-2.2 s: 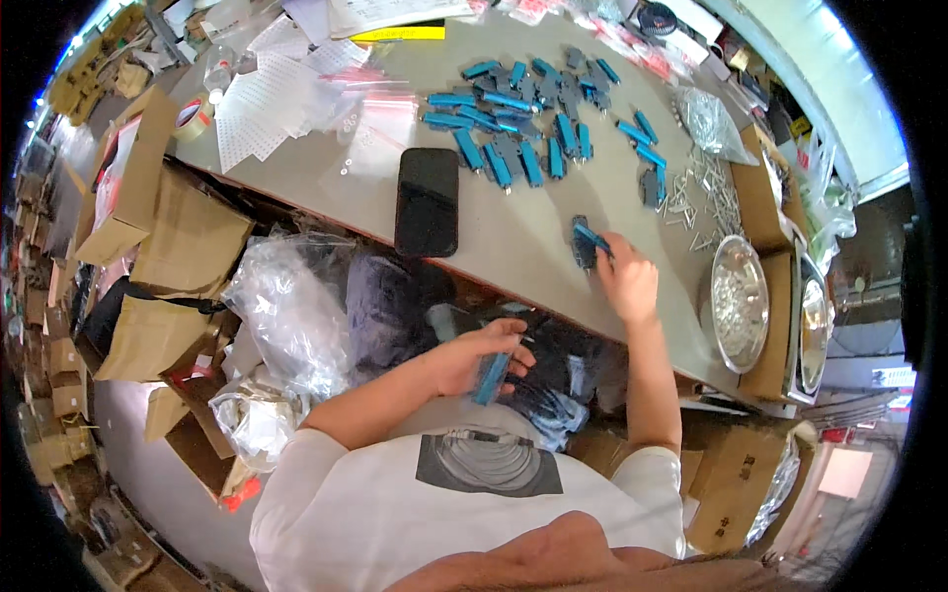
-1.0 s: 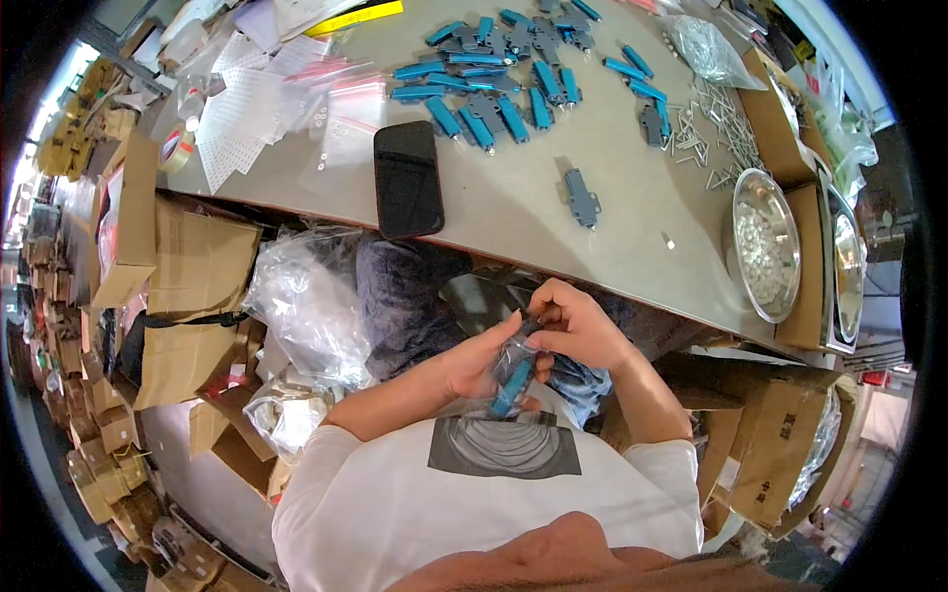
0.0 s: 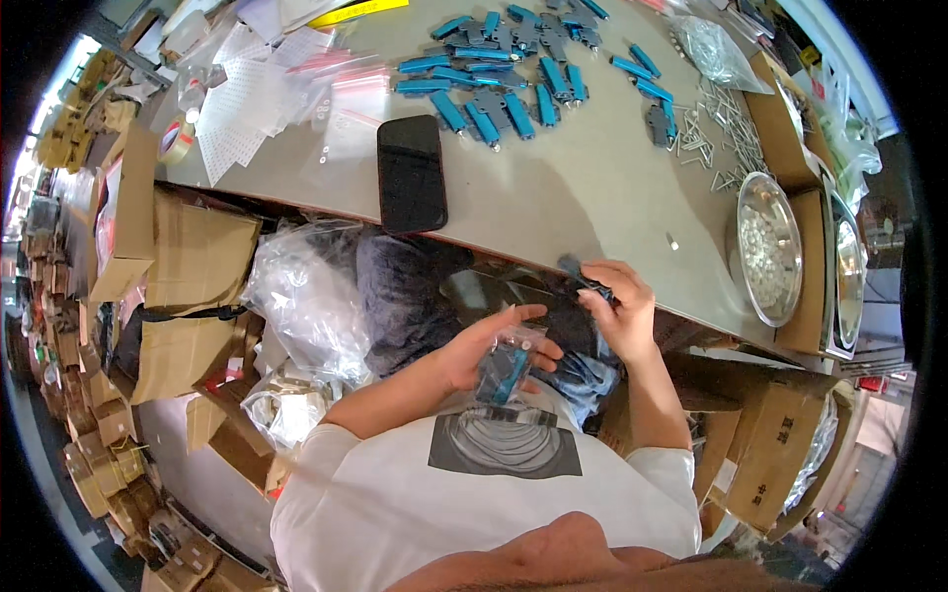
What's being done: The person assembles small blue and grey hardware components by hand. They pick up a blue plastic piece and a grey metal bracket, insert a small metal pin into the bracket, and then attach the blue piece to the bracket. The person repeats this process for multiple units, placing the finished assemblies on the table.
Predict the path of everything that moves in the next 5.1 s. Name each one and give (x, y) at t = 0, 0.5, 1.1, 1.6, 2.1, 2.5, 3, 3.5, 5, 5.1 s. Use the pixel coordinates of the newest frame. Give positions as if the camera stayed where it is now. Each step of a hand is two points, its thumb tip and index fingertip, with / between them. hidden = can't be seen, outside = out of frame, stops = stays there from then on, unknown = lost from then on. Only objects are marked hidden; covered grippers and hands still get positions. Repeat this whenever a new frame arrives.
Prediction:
clear zip bag of parts: (504, 370) (509, 377) (502, 388) (507, 371) (508, 382) (505, 388) (506, 392) (503, 388) (520, 352) (520, 350)
blue and grey latch: (587, 280) (523, 357) hidden hidden hidden hidden hidden hidden hidden hidden
small metal hex key: hidden hidden hidden (534, 310) (534, 359) (530, 364) (533, 358) (519, 362) hidden hidden
left hand: (509, 302)/(548, 315) (516, 318)/(552, 341) (508, 348)/(538, 335) (500, 313)/(542, 313) (504, 332)/(544, 331) (499, 339)/(543, 336) (514, 352)/(542, 339) (506, 334)/(543, 346) (535, 382)/(544, 348) (534, 381)/(543, 348)
right hand: (580, 295)/(583, 272) (529, 317)/(542, 315) (692, 170)/(687, 164) (553, 287)/(552, 278) (536, 342)/(545, 336) (541, 344)/(549, 338) (538, 340)/(541, 332) (524, 362)/(528, 352) (535, 360)/(534, 334) (534, 358)/(533, 334)

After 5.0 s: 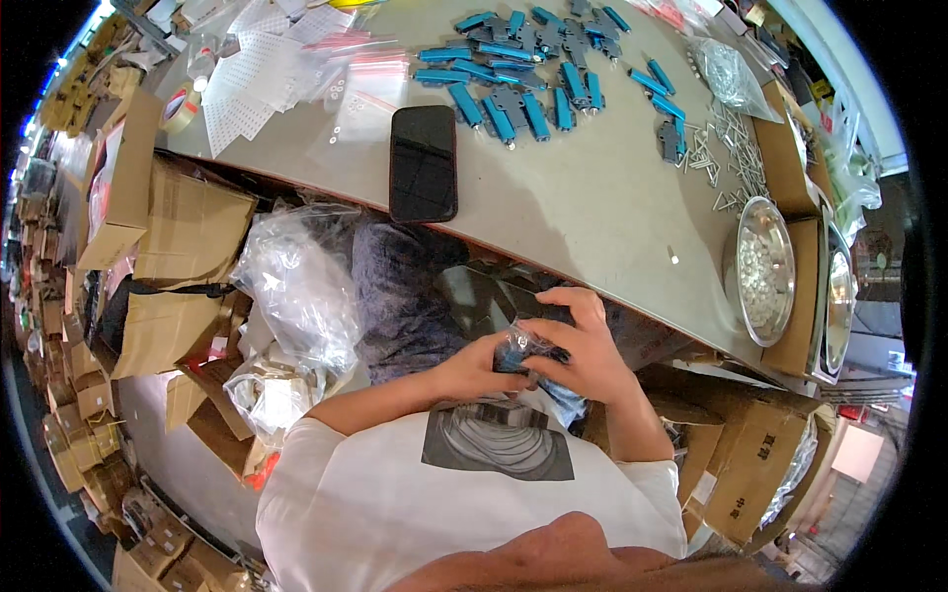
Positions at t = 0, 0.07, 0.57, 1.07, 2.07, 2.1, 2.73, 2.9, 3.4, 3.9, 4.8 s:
clear zip bag of parts: (518, 352) (519, 350) (518, 347) (520, 345) (551, 422) (556, 422) (674, 450) hidden hidden hidden hidden
clear zip bag of parts: hidden hidden hidden hidden hidden hidden hidden hidden (346, 148) (359, 185) (439, 265)
left hand: (530, 383)/(541, 350) (529, 382)/(540, 349) (527, 379)/(538, 336) (527, 364)/(534, 330) (543, 407)/(544, 407) (545, 406)/(547, 405) (468, 191)/(466, 170) (395, 142)/(384, 120) (379, 203)/(367, 179) (361, 205)/(364, 197) (444, 255)/(442, 253)
right hand: (533, 361)/(535, 335) (533, 359)/(534, 335) (538, 356)/(546, 335) (541, 356)/(549, 346) (560, 424)/(573, 424) (566, 425)/(579, 425) (701, 442)/(696, 449) (740, 455)/(736, 451) (744, 351)/(742, 345) (720, 298)/(720, 290) (700, 294)/(706, 277)

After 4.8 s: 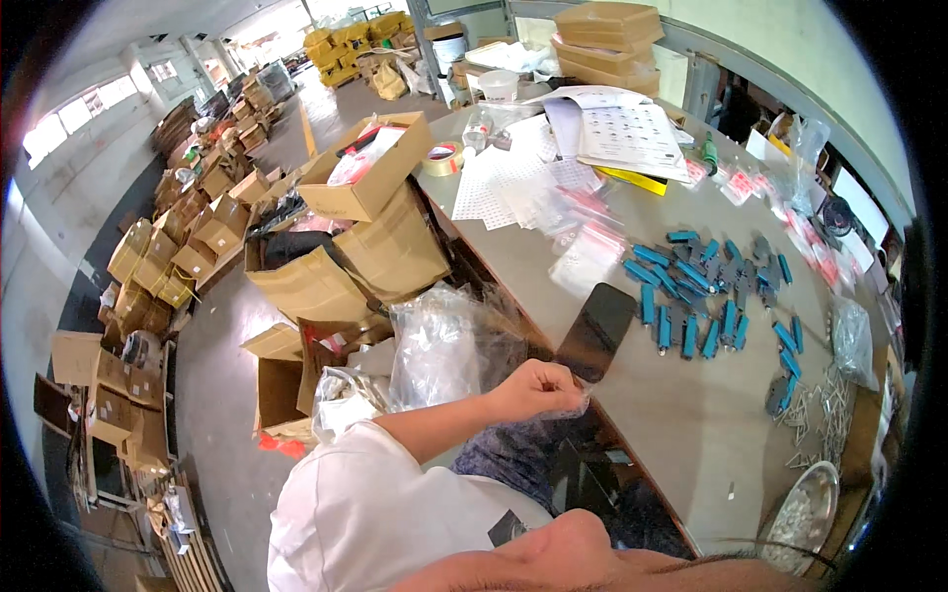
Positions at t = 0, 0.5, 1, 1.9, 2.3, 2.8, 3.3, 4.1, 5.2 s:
clear zip bag of parts: (566, 406) (577, 416) (621, 472) (594, 468) (605, 493) (609, 491) (590, 505) (574, 496) (555, 518)
blue and grey latch: (729, 320) (729, 320) (729, 320) (729, 318) (719, 408) (708, 428) (596, 496) (568, 496) (552, 519)
blue and grey latch: hidden hidden hidden hidden hidden (720, 414) (720, 414) (722, 416) (593, 498)
blue and grey latch: (741, 332) (741, 332) (741, 332) (741, 389) (739, 416) (735, 428) stops
blue and grey latch: (711, 337) (711, 337) (711, 337) (711, 337) (704, 427) (677, 403) stops
left hand: (574, 401)/(573, 399) (586, 429)/(587, 416) (613, 484)/(635, 462) (589, 492)/(615, 456) (598, 517)/(627, 486) (606, 518)/(633, 487) (615, 507)/(637, 498) (604, 480)/(617, 478) (604, 477)/(599, 523)
right hand: (731, 514)/(743, 502) (716, 526)/(734, 510) (598, 505)/(621, 478) (727, 336)/(739, 320) (723, 430)/(736, 418) (695, 455)/(711, 431) (643, 490)/(651, 470) (686, 454)/(717, 431) (604, 513)/(596, 508)

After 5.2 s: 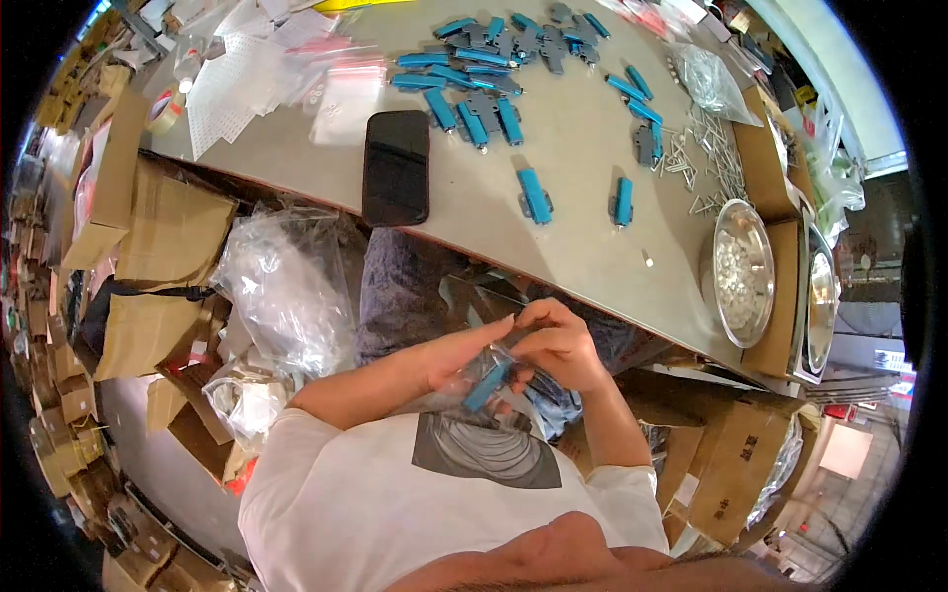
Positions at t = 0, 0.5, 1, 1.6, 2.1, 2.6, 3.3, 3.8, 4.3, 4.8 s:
blue and grey latch: (622, 201) (626, 200) (587, 265) (531, 333) (485, 378) hidden hidden hidden hidden hidden
small metal hex key: hidden hidden hidden hidden hidden hidden hidden (642, 175) (567, 269) (498, 370)
left hand: (504, 311)/(533, 357) (506, 324)/(529, 329) (497, 383)/(514, 332) (501, 346)/(533, 357) (484, 315)/(527, 355) (484, 322)/(525, 340) (494, 349)/(526, 339) (488, 343)/(519, 334) (493, 322)/(521, 330) (493, 330)/(526, 343)
right hand: (529, 345)/(517, 348) (605, 235)/(618, 208) (604, 290)/(610, 268) (556, 328)/(548, 307) (502, 380)/(492, 354) (496, 377)/(493, 363) (622, 254)/(625, 235) (636, 200)/(637, 187) (568, 300)/(574, 289) (512, 352)/(517, 347)

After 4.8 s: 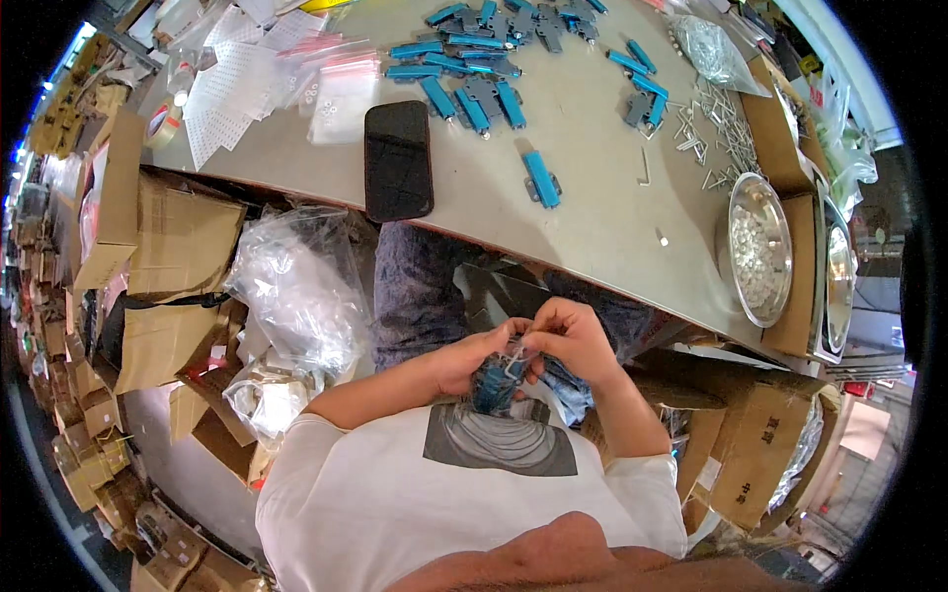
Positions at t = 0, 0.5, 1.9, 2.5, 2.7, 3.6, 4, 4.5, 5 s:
clear zip bag of parts: (499, 379) (499, 383) (494, 384) (529, 330) (547, 338) (556, 332) (710, 389) hidden hidden
clear zip bag of parts: hidden hidden hidden hidden hidden hidden hidden (308, 141) (311, 163)
left hand: (505, 320)/(541, 330) (503, 317)/(543, 334) (510, 336)/(536, 325) (513, 330)/(518, 320) (532, 342)/(534, 332) (527, 313)/(524, 306) (358, 117)/(352, 96) (337, 184)/(317, 164) (333, 216)/(336, 196)
right hand: (527, 341)/(531, 336) (533, 359)/(536, 350) (524, 373)/(523, 360) (542, 343)/(550, 336) (540, 346)/(548, 330) (572, 343)/(584, 340) (712, 410)/(715, 404) (630, 354)/(639, 348) (592, 346)/(598, 336)

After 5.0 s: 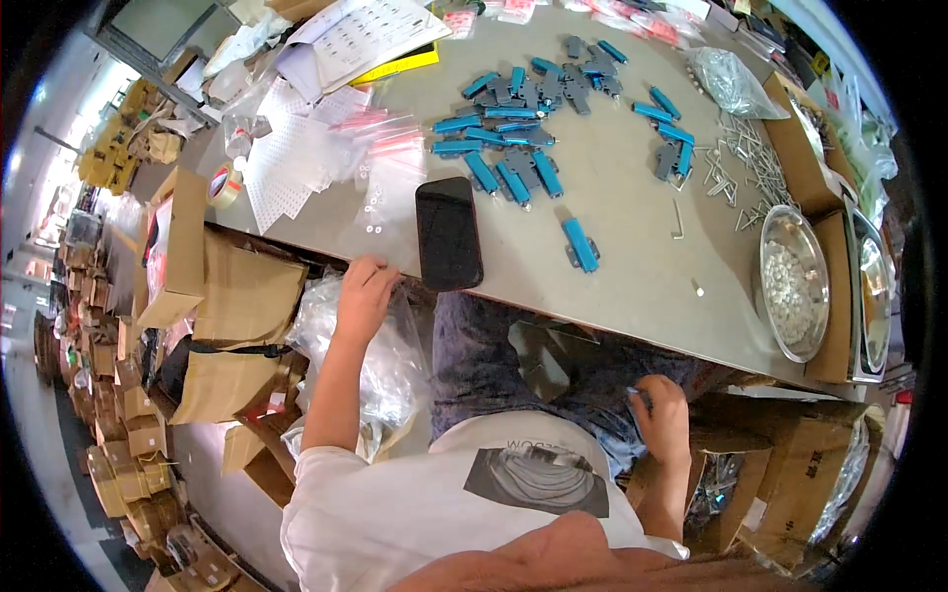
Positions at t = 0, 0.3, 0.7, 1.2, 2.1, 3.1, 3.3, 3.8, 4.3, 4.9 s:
blue and grey latch: (581, 244) (581, 244) (581, 244) (581, 244) (524, 211) (490, 398) (499, 398) (508, 395) (524, 436) (526, 435)
clear zip bag of parts: (372, 234) (427, 318) (543, 379) (546, 363) (510, 354) (504, 389) (509, 389) (519, 385) (536, 418) (529, 421)
blue and grey latch: (481, 172) (481, 172) (481, 172) (481, 172) (481, 172) (481, 172) (487, 171) (571, 293) (550, 381) (523, 406)
left hand: (394, 282)/(396, 264) (426, 325)/(426, 320) (540, 382)/(546, 372) (542, 385)/(551, 345) (524, 383)/(529, 329) (520, 358)/(555, 350) (510, 337)/(532, 331) (517, 335)/(548, 340) (548, 374)/(576, 372) (522, 370)/(568, 378)
right hand: (635, 398)/(641, 389) (601, 391)/(608, 381) (554, 405)/(553, 388) (541, 428)/(530, 397) (534, 276)/(533, 231) (523, 305)/(511, 295) (505, 215)/(495, 185) (591, 327)/(584, 313) (563, 378)/(551, 365) (543, 396)/(551, 384)

